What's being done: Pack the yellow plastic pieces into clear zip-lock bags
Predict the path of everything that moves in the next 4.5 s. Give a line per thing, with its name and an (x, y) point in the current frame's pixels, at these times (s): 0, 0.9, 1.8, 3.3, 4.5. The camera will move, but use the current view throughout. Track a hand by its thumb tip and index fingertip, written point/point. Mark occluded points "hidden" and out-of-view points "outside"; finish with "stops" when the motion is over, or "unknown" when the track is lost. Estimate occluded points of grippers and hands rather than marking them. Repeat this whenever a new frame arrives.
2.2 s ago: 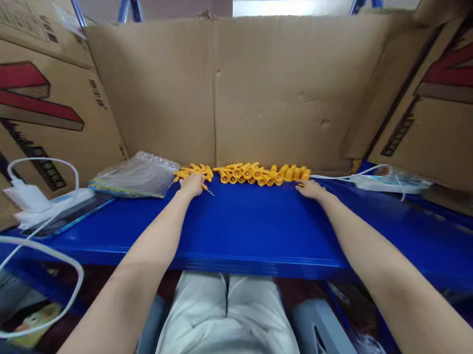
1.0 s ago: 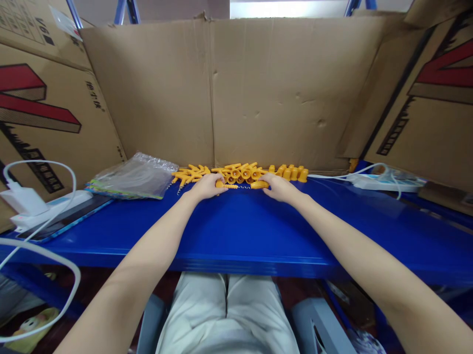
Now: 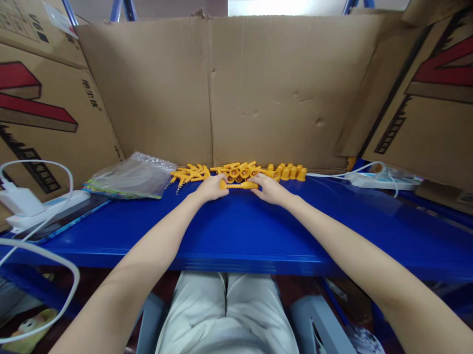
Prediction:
yellow T-handle corkscrew: (227, 185) (225, 184) (224, 183) (225, 182) (236, 154)
yellow plastic sleeve: (249, 185) (247, 184) (246, 184) (246, 182) (247, 156)
right hand: (252, 189)/(245, 183) (250, 191)/(247, 177) (249, 188)/(251, 181) (249, 187)/(247, 178) (247, 162)/(243, 152)

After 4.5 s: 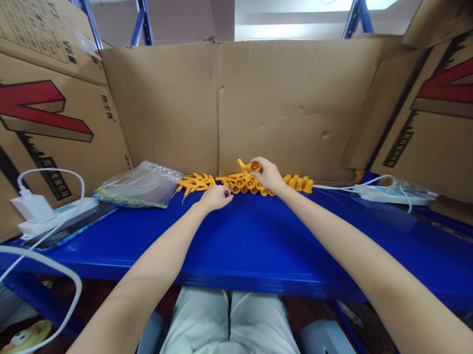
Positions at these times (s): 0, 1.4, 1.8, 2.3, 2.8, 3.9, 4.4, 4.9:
yellow T-handle corkscrew: hidden hidden hidden hidden (187, 184) (207, 169) (219, 177) (228, 187)
yellow plastic sleeve: hidden hidden (293, 189) (295, 191) hidden (273, 179) (250, 197) (252, 196)
left hand: (232, 196)/(230, 198) (233, 203)/(231, 206) (233, 203)/(231, 206) (232, 203)/(231, 205) (197, 196)/(196, 186) (218, 179)/(214, 174) (234, 185)/(230, 180) (227, 180)/(236, 187)
right hand: (253, 172)/(249, 163) (287, 178)/(284, 173) (293, 184)/(292, 181) (293, 189)/(292, 186) unknown

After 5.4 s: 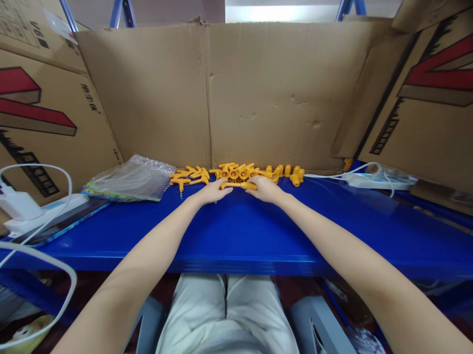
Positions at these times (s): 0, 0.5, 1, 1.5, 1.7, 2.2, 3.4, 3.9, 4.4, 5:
left hand: (231, 188)/(228, 182) (225, 194)/(226, 185) (222, 194)/(225, 189) (221, 194)/(223, 187) (222, 193)/(224, 188) (222, 192)/(221, 188) (227, 191)/(222, 186) stops
right hand: (247, 190)/(246, 188) (245, 192)/(240, 186) (243, 192)/(237, 183) (244, 183)/(249, 191) (246, 174)/(251, 192) (244, 185)/(245, 180) (245, 183)/(245, 184) (244, 180)/(248, 188) (246, 187)/(245, 181) (245, 175)/(250, 189)

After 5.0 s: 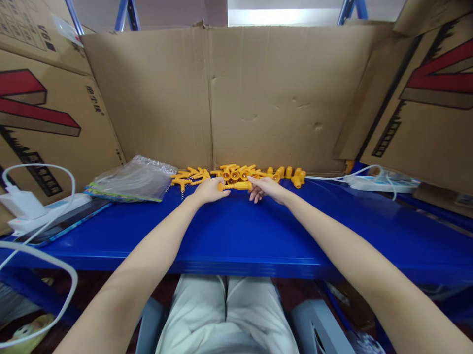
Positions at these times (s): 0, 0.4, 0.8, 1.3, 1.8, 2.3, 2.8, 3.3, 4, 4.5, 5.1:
yellow T-handle corkscrew: (225, 187) (225, 186) (228, 157) (228, 164) (226, 165) (226, 166) hidden hidden hidden hidden hidden
yellow plastic sleeve: (243, 186) (245, 183) (248, 155) (244, 161) (240, 166) (236, 170) hidden hidden hidden hidden hidden
left hand: (229, 192)/(224, 187) (231, 193)/(226, 185) (226, 183)/(224, 172) (228, 194)/(227, 196) (229, 195)/(228, 197) (228, 194)/(227, 196) (228, 194)/(227, 197) (228, 195)/(229, 184) (225, 190)/(225, 174) (222, 188)/(224, 185) (218, 186)/(221, 184)
right hand: (246, 176)/(251, 190) (249, 177)/(248, 184) (248, 153)/(247, 153) (234, 168)/(231, 161) (232, 171)/(230, 164) (231, 175)/(235, 164) (288, 177)/(290, 170) (286, 188)/(288, 180) (291, 187)/(292, 179) (288, 180)/(293, 181) (286, 184)/(290, 181)

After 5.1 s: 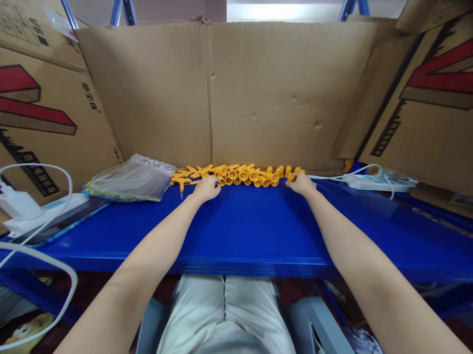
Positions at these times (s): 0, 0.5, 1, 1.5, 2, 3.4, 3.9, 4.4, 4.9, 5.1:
yellow T-handle corkscrew: (182, 182) (183, 182) (183, 181) (202, 160) (216, 183) (219, 185) (218, 186) (219, 187) (221, 185) (222, 185)
yellow plastic sleeve: (291, 178) (290, 174) (290, 174) (280, 163) (250, 182) (242, 183) (241, 184) (241, 185) (244, 186) (247, 184)
left hand: (217, 186)/(220, 184) (181, 183)/(187, 182) (180, 182)/(185, 183) (201, 164)/(202, 159) (214, 186)/(215, 181) (219, 189)/(219, 184) (218, 191)/(219, 187) (218, 191)/(220, 188) (221, 191)/(222, 186) (222, 190)/(223, 184)
right hand: (285, 184)/(289, 181) (288, 179)/(289, 175) (287, 178)/(288, 175) (277, 168)/(278, 163) (251, 186)/(243, 178) (247, 190)/(244, 179) (245, 188)/(243, 182) (245, 182)/(245, 188) (239, 189)/(238, 188) (238, 187)/(239, 189)

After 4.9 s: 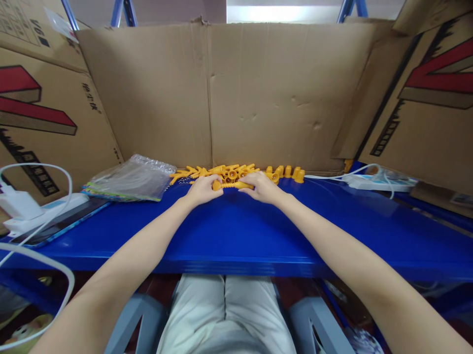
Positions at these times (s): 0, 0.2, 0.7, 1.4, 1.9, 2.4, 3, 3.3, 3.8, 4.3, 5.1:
yellow T-handle corkscrew: (221, 185) (222, 184) (221, 187) (222, 184) (223, 185) (220, 185) (222, 185) (222, 186) (222, 185) (234, 156) (230, 169)
yellow plastic sleeve: (244, 185) (246, 184) (245, 185) (246, 182) (246, 185) (243, 184) (242, 185) (244, 185) (244, 185) (256, 160) hidden
left hand: (220, 190)/(222, 185) (222, 189)/(223, 183) (222, 191)/(223, 188) (223, 189)/(223, 184) (225, 190)/(223, 184) (226, 190)/(221, 185) (228, 190)/(222, 182) (227, 190)/(222, 183) (228, 190)/(222, 182) (225, 186)/(222, 179) (222, 194)/(221, 196)
right hand: (239, 189)/(238, 187) (238, 186)/(239, 189) (240, 192)/(239, 184) (241, 191)/(241, 179) (240, 189)/(242, 189) (241, 191)/(242, 181) (240, 182)/(244, 186) (240, 187)/(242, 183) (240, 188)/(242, 186) (250, 161)/(255, 160) (237, 175)/(231, 169)

